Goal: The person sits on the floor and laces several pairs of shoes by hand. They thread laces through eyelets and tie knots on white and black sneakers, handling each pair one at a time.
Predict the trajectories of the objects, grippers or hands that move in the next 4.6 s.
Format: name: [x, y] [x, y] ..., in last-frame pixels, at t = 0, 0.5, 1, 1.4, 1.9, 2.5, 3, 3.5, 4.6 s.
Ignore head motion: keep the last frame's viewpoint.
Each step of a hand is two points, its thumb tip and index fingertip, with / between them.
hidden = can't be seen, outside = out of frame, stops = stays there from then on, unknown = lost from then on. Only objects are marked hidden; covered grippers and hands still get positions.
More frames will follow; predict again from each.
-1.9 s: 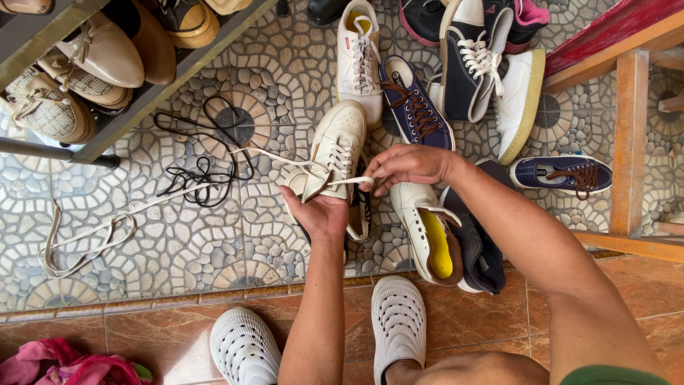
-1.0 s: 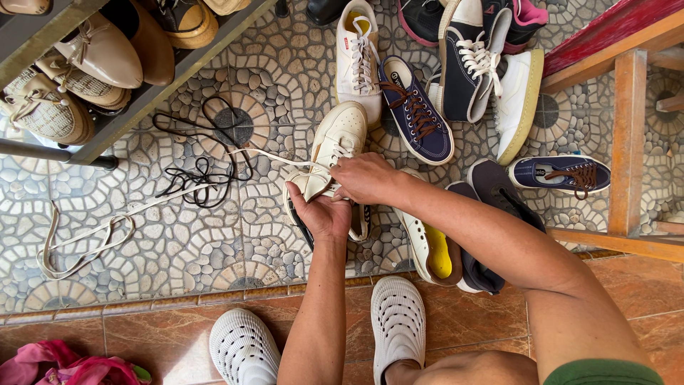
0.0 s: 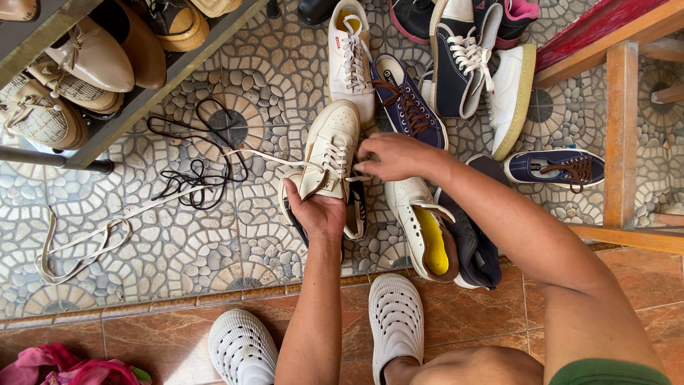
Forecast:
cream white sneaker: [330, 150] [332, 151] [331, 150] [331, 147] [327, 153] [332, 162] [340, 175] [331, 169] [332, 150]
white shoelace: [333, 173] [334, 173] [327, 168] [322, 167] [322, 168] [330, 160] [299, 160] [293, 166] [336, 173]
left hand: [283, 181]/[303, 159] [295, 175]/[313, 159] [291, 177]/[313, 159] [292, 180]/[313, 162] [288, 180]/[311, 160] [298, 180]/[320, 161] [313, 180]/[331, 163] [300, 182]/[323, 162] [289, 183]/[311, 160]
right hand: [360, 170]/[365, 159] [372, 201]/[394, 199] [341, 180]/[342, 169] [331, 175]/[345, 186] [325, 154]/[329, 165] [315, 102]/[304, 106] [278, 129]/[274, 130] [323, 164]/[324, 160] [374, 189]/[365, 193]

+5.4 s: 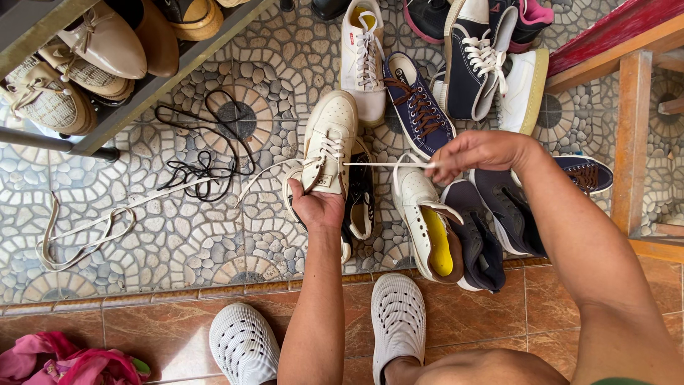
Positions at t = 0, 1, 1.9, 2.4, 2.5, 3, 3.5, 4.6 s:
cream white sneaker: [329, 144] [326, 145] [337, 143] [342, 145] [341, 145] [338, 156] [340, 160] [352, 175]
white shoelace: [369, 164] [395, 157] [337, 158] [340, 157] [339, 157] [346, 154] [334, 136] [260, 58]
left hand: [287, 179]/[310, 155] [285, 176]/[310, 154] [307, 168]/[322, 153] [320, 170]/[328, 157] [321, 170]/[330, 158] [324, 172]/[330, 157] [335, 174]/[335, 162] [365, 184]/[367, 176]
right hand: [443, 163]/[431, 172] [500, 88]/[523, 78] [354, 166]/[353, 163] [351, 156]/[348, 155] [349, 154]/[343, 149] [340, 132]/[326, 112] [332, 108]/[328, 61] [277, 82]/[284, 45]

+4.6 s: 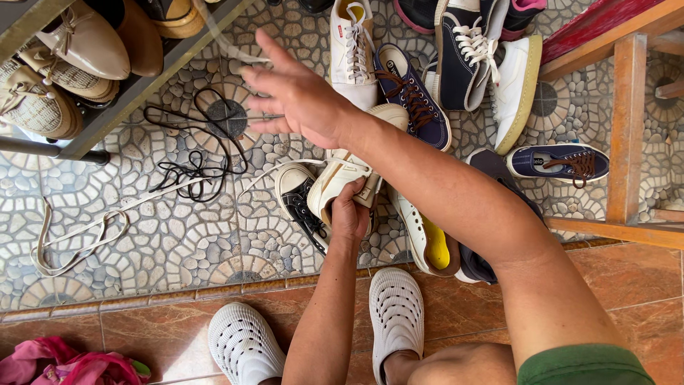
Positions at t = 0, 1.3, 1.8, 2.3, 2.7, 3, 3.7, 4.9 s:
cream white sneaker: [344, 171] [341, 146] stops
white shoelace: [240, 56] [337, 152] [346, 149] [353, 161] [342, 146] [330, 145] [368, 162] [341, 146]
left hand: [358, 179]/[360, 171] [314, 164]/[329, 155] [311, 162]/[328, 151] [301, 162]/[322, 149] [308, 161]/[326, 151] [307, 162]/[324, 152] [305, 160]/[322, 148] [332, 167]/[337, 155]
right hand: [258, 79]/[266, 41] [361, 173]/[353, 170] [375, 139]/[372, 161] [392, 189]/[384, 198] [357, 154]/[363, 149] [332, 180]/[345, 169] [418, 160]/[418, 141] [344, 146]/[353, 154]

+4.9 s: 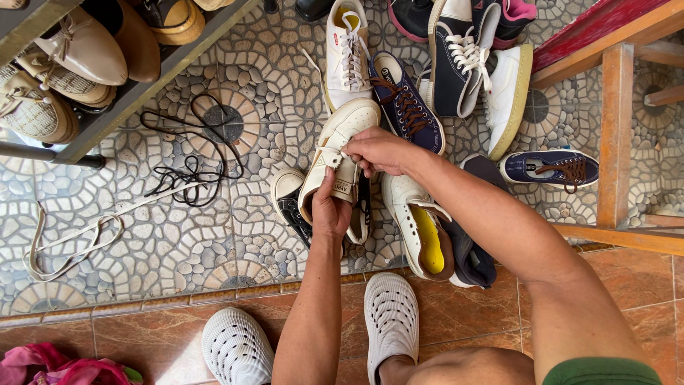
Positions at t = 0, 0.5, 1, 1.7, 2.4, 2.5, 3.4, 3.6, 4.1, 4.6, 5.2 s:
cream white sneaker: [339, 148] [337, 149] [340, 147] [336, 149] [339, 149] [338, 148] [336, 157] [337, 157] [339, 150] [331, 165] [335, 165]
white shoelace: [338, 151] [340, 153] [341, 151] [340, 147] [346, 142] [343, 142] [338, 136] [323, 125] [335, 145] [309, 135] [304, 125]
left hand: [328, 171]/[334, 160] [315, 167]/[329, 155] [312, 167]/[328, 154] [308, 167]/[326, 154] [307, 166]/[326, 152] [307, 166]/[326, 153] [310, 167]/[326, 155] [309, 166]/[325, 154] [311, 167]/[329, 155] [305, 169]/[323, 154] [349, 177]/[348, 166]
right hand: [340, 151]/[349, 159] [342, 166]/[351, 157] [348, 165]/[357, 165] [343, 148]/[345, 157] [351, 107]/[363, 118] [353, 124]/[369, 136] [335, 124]/[337, 134] [338, 118]/[336, 118] [345, 163]/[350, 157] [307, 128]/[315, 133] [346, 141]/[337, 134]

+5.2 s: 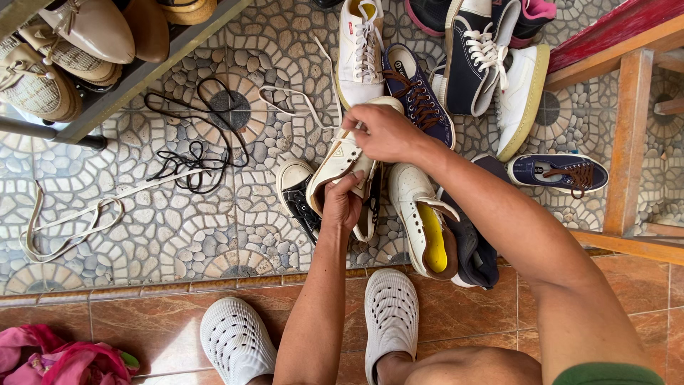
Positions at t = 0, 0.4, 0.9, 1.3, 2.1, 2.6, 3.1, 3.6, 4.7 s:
cream white sneaker: [344, 158] [351, 148] [352, 144] [353, 144] [348, 134] [347, 136] [348, 135] [352, 137] [356, 145]
white shoelace: [315, 115] [325, 124] [337, 126] [347, 131] [371, 135] [339, 132] [340, 131] [358, 136] [341, 132]
left hand: [358, 172]/[357, 160] [353, 161]/[355, 153] [332, 151]/[346, 150] [327, 149]/[342, 147] [306, 152]/[318, 140] [313, 151]/[328, 140] [311, 148]/[327, 140] [315, 148]/[334, 137] [344, 158]/[360, 153]
right hand: [358, 134]/[349, 127] [374, 165]/[374, 153] [362, 168]/[357, 157] [378, 166]/[369, 163] [432, 122]/[437, 147] [357, 151]/[358, 138] [360, 171]/[373, 170] [422, 164]/[420, 154] [370, 147]/[377, 156]

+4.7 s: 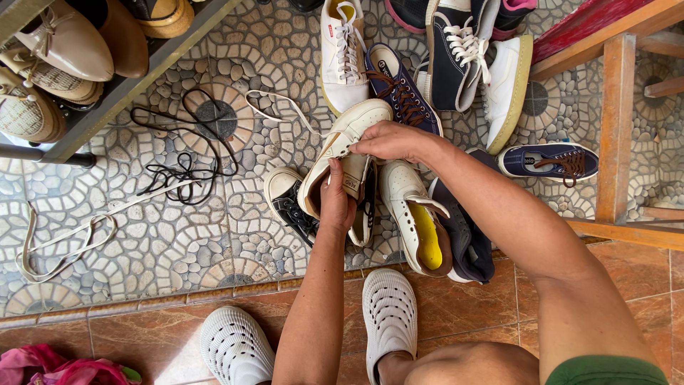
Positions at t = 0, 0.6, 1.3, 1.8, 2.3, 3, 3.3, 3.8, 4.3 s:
white shoelace: [326, 136] [333, 133] [318, 107] [316, 105] [323, 125] [320, 128] [320, 129] [337, 133] [327, 131]
left hand: [330, 161]/[347, 155] [317, 159]/[339, 153] [325, 159]/[346, 156] [311, 157]/[336, 147] [319, 160]/[340, 155] [319, 158]/[345, 153] [319, 159]/[345, 156] [315, 157]/[338, 149] [314, 157]/[339, 153]
right hand: [356, 149]/[364, 157] [345, 118]/[333, 126] [318, 89]/[311, 64] [344, 123]/[341, 113] [351, 144]/[355, 142] [363, 148]/[363, 142] [369, 154]/[364, 146] [399, 159]/[389, 157] [358, 147]/[370, 142]

